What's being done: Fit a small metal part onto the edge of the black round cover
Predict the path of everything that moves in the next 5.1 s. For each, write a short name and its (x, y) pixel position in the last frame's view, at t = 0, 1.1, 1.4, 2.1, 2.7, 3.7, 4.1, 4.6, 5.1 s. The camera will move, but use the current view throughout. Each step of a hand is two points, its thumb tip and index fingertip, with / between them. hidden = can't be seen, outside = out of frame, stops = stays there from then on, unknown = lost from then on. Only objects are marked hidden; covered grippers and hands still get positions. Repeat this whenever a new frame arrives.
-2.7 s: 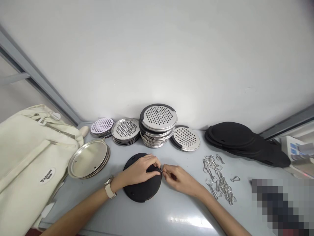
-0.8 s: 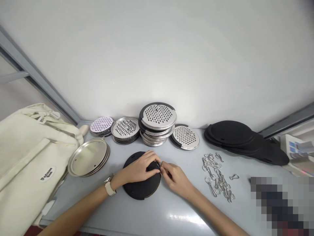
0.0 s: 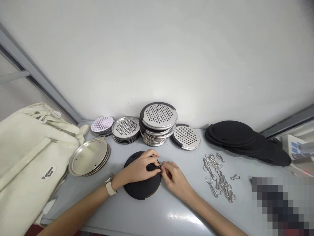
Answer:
left hand: (157, 170)/(158, 169) (159, 170)/(163, 168) (159, 170)/(162, 167) stops

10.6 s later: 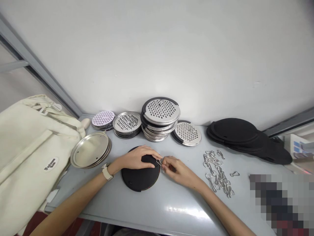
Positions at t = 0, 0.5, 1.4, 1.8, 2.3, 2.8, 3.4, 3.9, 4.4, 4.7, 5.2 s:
left hand: (156, 167)/(162, 159) (155, 168)/(162, 159) (155, 168)/(162, 160) (155, 168)/(162, 160) (155, 167)/(161, 161) (154, 167)/(161, 161) (154, 167)/(161, 161) (154, 167)/(158, 163) (153, 167)/(156, 163) (153, 167)/(158, 163) (154, 167)/(161, 161)

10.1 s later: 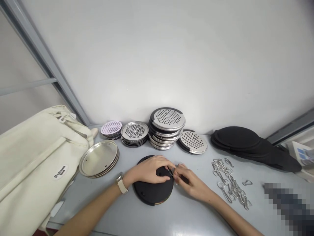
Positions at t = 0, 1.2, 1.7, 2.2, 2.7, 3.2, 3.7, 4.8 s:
small metal clip: (171, 170) (175, 174) stops
left hand: (169, 180)/(177, 170) (172, 180)/(177, 175) (172, 180)/(178, 175) (172, 180)/(180, 175) (173, 180)/(179, 177) (172, 180)/(179, 175) (172, 180)/(179, 175) (171, 180)/(176, 175)
right hand: (173, 175)/(179, 183) (176, 177)/(183, 185) (178, 180)/(183, 186) (179, 182)/(184, 186) (179, 182)/(182, 185) (181, 180)/(182, 184) (179, 178)/(182, 184) (176, 173)/(180, 181)

